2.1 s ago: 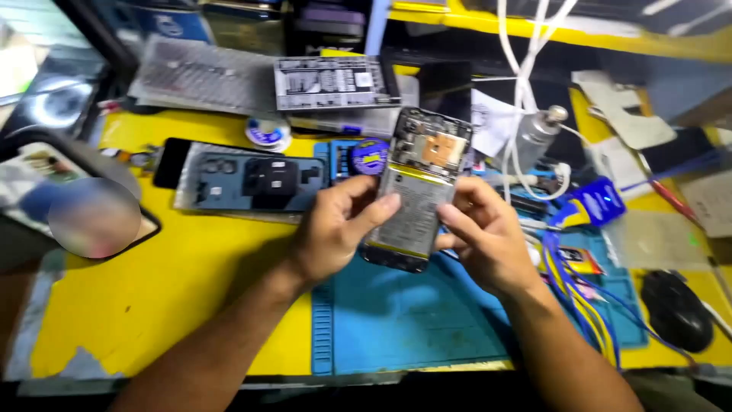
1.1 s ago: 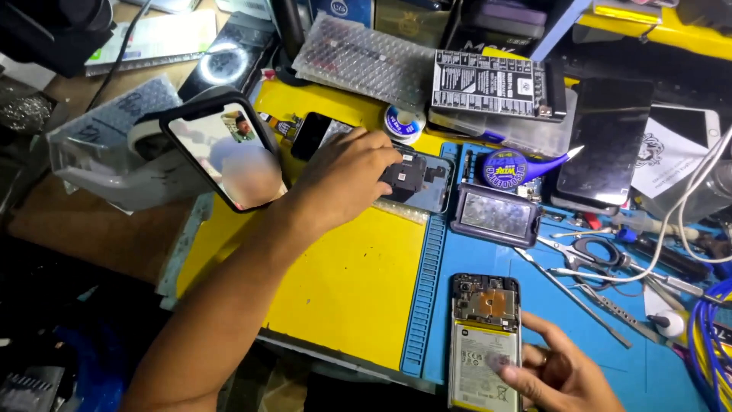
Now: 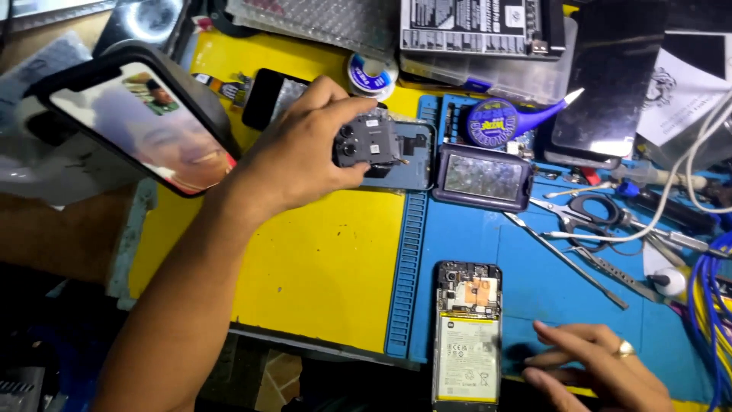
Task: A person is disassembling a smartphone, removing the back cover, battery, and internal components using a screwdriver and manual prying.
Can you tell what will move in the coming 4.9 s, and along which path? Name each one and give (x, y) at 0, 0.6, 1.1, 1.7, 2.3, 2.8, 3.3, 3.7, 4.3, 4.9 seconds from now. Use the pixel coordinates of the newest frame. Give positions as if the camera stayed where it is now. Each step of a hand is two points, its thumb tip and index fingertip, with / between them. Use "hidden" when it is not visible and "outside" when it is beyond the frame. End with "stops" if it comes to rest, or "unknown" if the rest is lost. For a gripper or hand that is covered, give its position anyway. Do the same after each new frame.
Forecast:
black motherboard cover with camera lenses: (367, 141) (398, 207) (452, 289) (493, 269) (492, 270) (471, 288) (465, 274) (461, 276) (457, 273) (473, 277)
left hand: (363, 173)/(369, 101) (390, 240)/(412, 147) (440, 324)/(463, 231) (257, 224)/(214, 183) (284, 234)/(263, 205) (421, 286)/(421, 281) (425, 281)/(436, 280) (421, 282)/(434, 281) (427, 282)/(432, 280) (461, 278)/(457, 275)
right hand: (527, 379)/(529, 324) (426, 237)/(427, 210) (476, 321)/(469, 280) (507, 309)/(509, 276) (504, 307)/(503, 275) (494, 316)/(489, 293) (488, 313)/(475, 288) (490, 316)/(473, 290) (499, 319)/(466, 287) (514, 311)/(499, 285)

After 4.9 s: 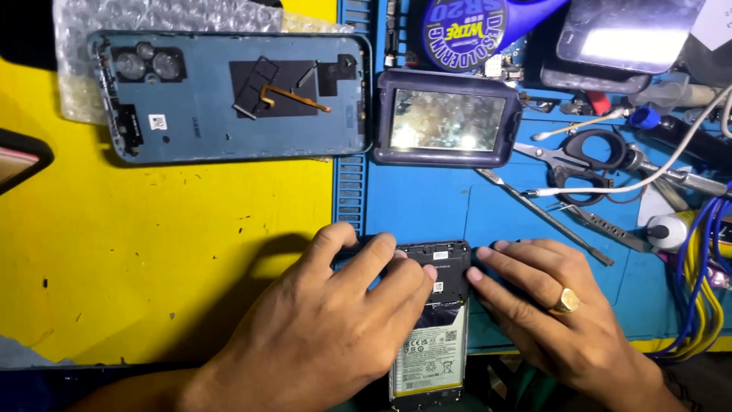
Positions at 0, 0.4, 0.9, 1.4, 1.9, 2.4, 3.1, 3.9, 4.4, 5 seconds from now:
black motherboard cover with camera lenses: (439, 272) (444, 275) (443, 279) (441, 278) (444, 274) (455, 272) (451, 271) (440, 274) (427, 274) (427, 274)
silver precision screwdriver: (679, 176) (679, 176) (679, 176) (679, 176) (679, 176) (679, 176) (679, 176) (679, 176) (678, 180) (630, 132)
left hand: (422, 287)/(418, 275) (428, 304)/(428, 278) (427, 309)/(434, 284) (427, 308)/(436, 282) (431, 309)/(444, 287) (463, 298)/(446, 304) (465, 304)/(466, 288) (461, 311)/(472, 300) (352, 327)/(360, 321) (281, 255)/(272, 254)
right hand: (491, 302)/(473, 272) (501, 296)/(475, 268) (504, 304)/(472, 267) (509, 342)/(467, 294) (486, 366)/(462, 300) (511, 342)/(482, 304) (505, 360)/(473, 302) (518, 348)/(485, 310) (730, 216)/outside (645, 164)/(641, 144)

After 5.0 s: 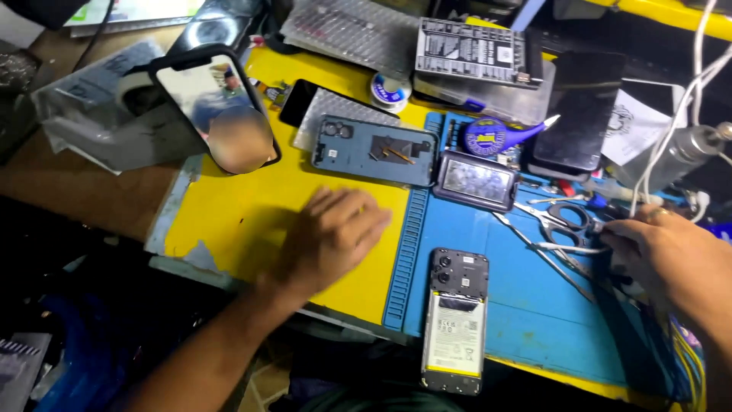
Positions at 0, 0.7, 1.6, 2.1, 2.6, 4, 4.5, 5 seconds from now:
black motherboard cover with camera lenses: (460, 275) (460, 275) (469, 278) (466, 278) (470, 279) (399, 248) (390, 251) (390, 251)
silver precision screwdriver: (606, 229) (627, 205) (502, 310) (508, 302) (510, 309) (532, 333) (533, 318) (573, 338)
left hand: (385, 221)/(384, 215) (352, 161)/(351, 171) (441, 295)/(450, 270) (444, 271)/(437, 275) (445, 259)/(433, 276) (379, 268)/(397, 228) (405, 151)/(404, 153) (410, 149)/(408, 151)
right hand: (610, 238)/(608, 229) (627, 205)/(633, 203) (486, 328)/(486, 291) (493, 308)/(486, 263) (504, 305)/(483, 271) (513, 293)/(513, 271) (516, 285)/(515, 267) (481, 360)/(496, 349)

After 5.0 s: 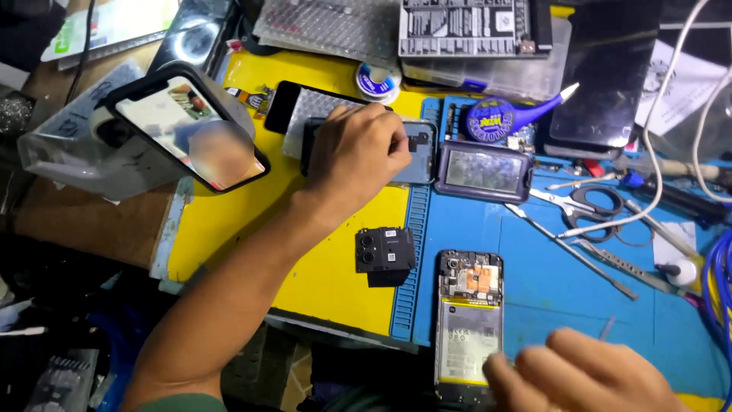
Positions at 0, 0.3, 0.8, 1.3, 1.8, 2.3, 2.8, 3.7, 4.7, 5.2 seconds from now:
silver precision screwdriver: (595, 349) (563, 353) (519, 359) (541, 326) (539, 321) (538, 317) (533, 318) (531, 318) (530, 317) (559, 380)
small orange flex cable: (393, 153) (393, 153) (393, 153) (393, 153) (393, 153) (393, 153) (393, 153) (393, 153) (441, 237) (479, 302)
small gray side-button strip: hidden (449, 210) (488, 295) (369, 178) (395, 174) stops
left hand: (401, 144)/(398, 146) (443, 217)/(451, 219) (464, 307)/(485, 279) (363, 181)/(375, 152) (381, 234)/(384, 209) (364, 276)/(371, 234) (364, 273)/(377, 229) (424, 253)/(422, 256) (397, 147)/(400, 155) (467, 297)/(471, 290)
right hand: (484, 378)/(501, 366) (518, 377)/(521, 361) (491, 322)/(486, 295) (534, 299)/(523, 275) (536, 293)/(523, 271) (551, 305)/(522, 269) (541, 292)/(520, 267) (533, 290)/(518, 271) (529, 290)/(517, 269) (480, 371)/(493, 309)

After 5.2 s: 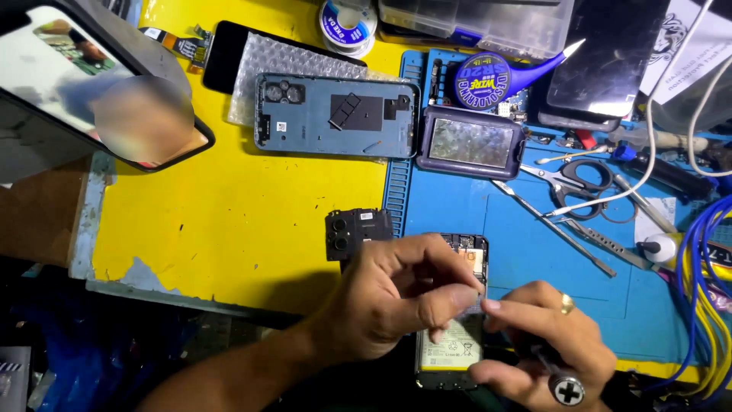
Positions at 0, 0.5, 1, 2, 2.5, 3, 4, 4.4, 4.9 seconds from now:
silver precision screwdriver: (560, 381) (560, 381) (527, 383) (470, 385) (467, 350) (461, 346) (460, 342) (461, 343) (513, 272)
small orange flex cable: (478, 302) (463, 312) hidden hidden (432, 306) (432, 306) (433, 308) stops
left hand: (467, 299)/(471, 290) (454, 298)/(459, 291) (419, 284)/(437, 273) (433, 321)/(434, 297) (424, 318)/(434, 295) (418, 307)/(429, 295) (413, 311)/(426, 295) (414, 316)/(421, 302) (350, 260)/(363, 216)
right hand: (475, 372)/(488, 301) (463, 322)/(478, 308) (479, 341)/(479, 328) (453, 340)/(442, 312) (456, 315)/(440, 285) (454, 313)/(437, 285) (449, 312)/(435, 284) (453, 318)/(440, 287) (523, 284)/(512, 255)

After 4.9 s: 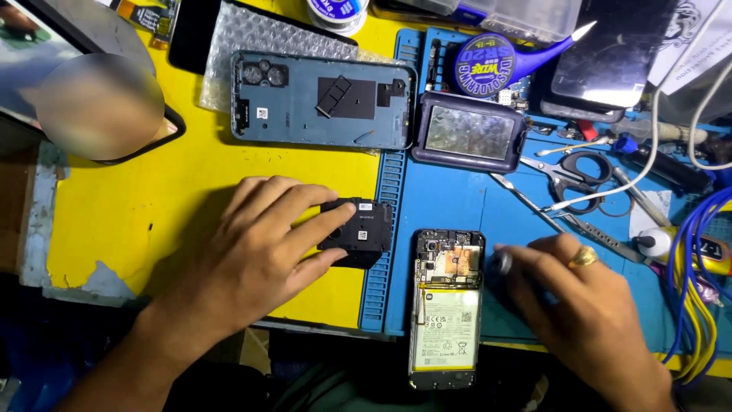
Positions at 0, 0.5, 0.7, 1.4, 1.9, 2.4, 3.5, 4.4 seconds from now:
black motherboard cover with camera lenses: (357, 229) (369, 240) (438, 267) (452, 260) (451, 260) (451, 263) (459, 267) (461, 265)
silver precision screwdriver: (504, 264) (527, 308) (510, 323) (512, 313) (508, 315) (508, 309) (517, 296) (490, 333)
left hand: (334, 254)/(347, 208) (354, 276)/(360, 202) (417, 289)/(445, 224) (409, 266)/(415, 253) (405, 284)/(422, 270) (415, 277)/(411, 272) (436, 268)/(446, 270) (438, 272)/(451, 265)
right hand: (514, 276)/(503, 246) (532, 279)/(499, 249) (480, 295)/(472, 260) (485, 282)/(471, 260) (498, 281)/(468, 263) (504, 280)/(466, 264) (522, 278)/(484, 254) (492, 351)/(485, 281)

